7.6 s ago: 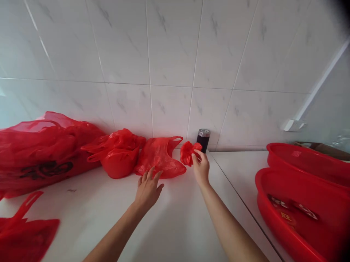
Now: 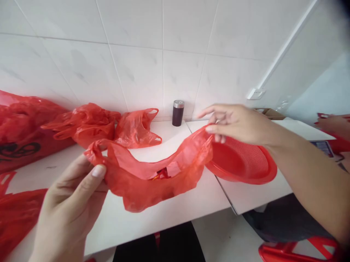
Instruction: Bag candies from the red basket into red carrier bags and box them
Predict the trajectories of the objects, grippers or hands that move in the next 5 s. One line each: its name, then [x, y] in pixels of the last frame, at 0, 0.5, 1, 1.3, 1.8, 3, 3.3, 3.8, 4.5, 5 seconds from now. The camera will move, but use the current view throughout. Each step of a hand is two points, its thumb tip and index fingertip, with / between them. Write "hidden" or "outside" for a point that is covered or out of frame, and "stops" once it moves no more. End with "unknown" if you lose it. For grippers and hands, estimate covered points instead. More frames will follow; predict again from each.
red carrier bag for candies: [153, 182] [148, 187] [144, 190] [142, 193] [132, 197] [138, 178] [152, 185] [146, 173] [154, 165] [156, 162]
red plastic basket: [241, 160] [235, 161] [211, 129] stops
right hand: [208, 131]/[197, 122] [220, 196]/[203, 176] [198, 142]/[196, 134] [185, 171]/[180, 154] [176, 145]/[170, 146] [146, 137]/[139, 135] [143, 149]/[140, 152] [168, 156]/[175, 157] [162, 154]/[169, 152] [169, 155]/[170, 153]

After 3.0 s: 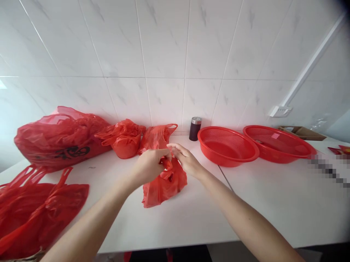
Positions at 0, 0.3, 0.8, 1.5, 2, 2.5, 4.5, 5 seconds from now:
red carrier bag for candies: [164, 182] [175, 190] [167, 180] [173, 175] [174, 173] [170, 174] hidden outside
left hand: [160, 165]/[168, 166] [164, 160]/[173, 157] [144, 179]/[148, 184] [157, 162]/[159, 165] [159, 163]/[160, 165] [151, 165]/[153, 166] unknown
right hand: [173, 148]/[167, 145] [171, 157]/[166, 159] [187, 167]/[194, 169] [181, 166]/[187, 164] [186, 167]/[187, 165] [182, 166]/[188, 165] unknown

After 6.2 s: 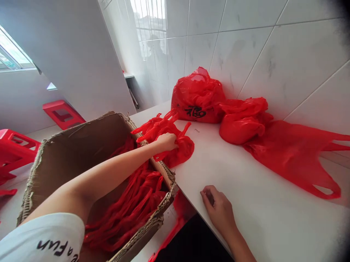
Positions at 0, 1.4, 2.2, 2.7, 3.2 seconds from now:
tied red candy bag: [179, 148] [126, 159] hidden hidden hidden
tied red candy bag: [164, 130] [164, 130] [146, 128] [128, 153] [111, 179]
left hand: [180, 147]/[177, 145] [121, 139]/[120, 138] [137, 119]/[139, 121] unknown

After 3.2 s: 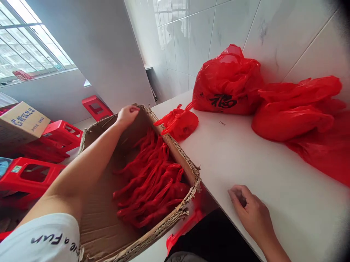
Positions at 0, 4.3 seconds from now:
tied red candy bag: [180, 124] [173, 108]
left hand: [146, 107]/[146, 106] [171, 103]/[172, 102]

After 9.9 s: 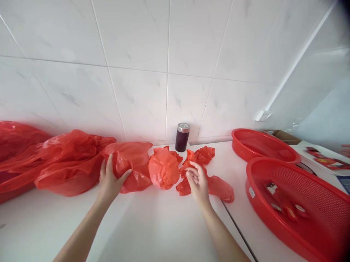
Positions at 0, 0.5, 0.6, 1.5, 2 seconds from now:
crumpled red carrier bag: [164, 167] [165, 170] [163, 164] [161, 161] [169, 147]
crumpled red carrier bag: [200, 157] [200, 157] [198, 172] [194, 164] [204, 157]
left hand: [128, 171]/[108, 158] [173, 202]/[175, 185] [170, 188]/[170, 174] [170, 178]/[174, 177] [163, 153]/[164, 146]
right hand: [190, 172]/[191, 164] [209, 170]/[211, 166] [204, 175]/[205, 171] [197, 166]/[197, 158] [210, 160]/[207, 162]

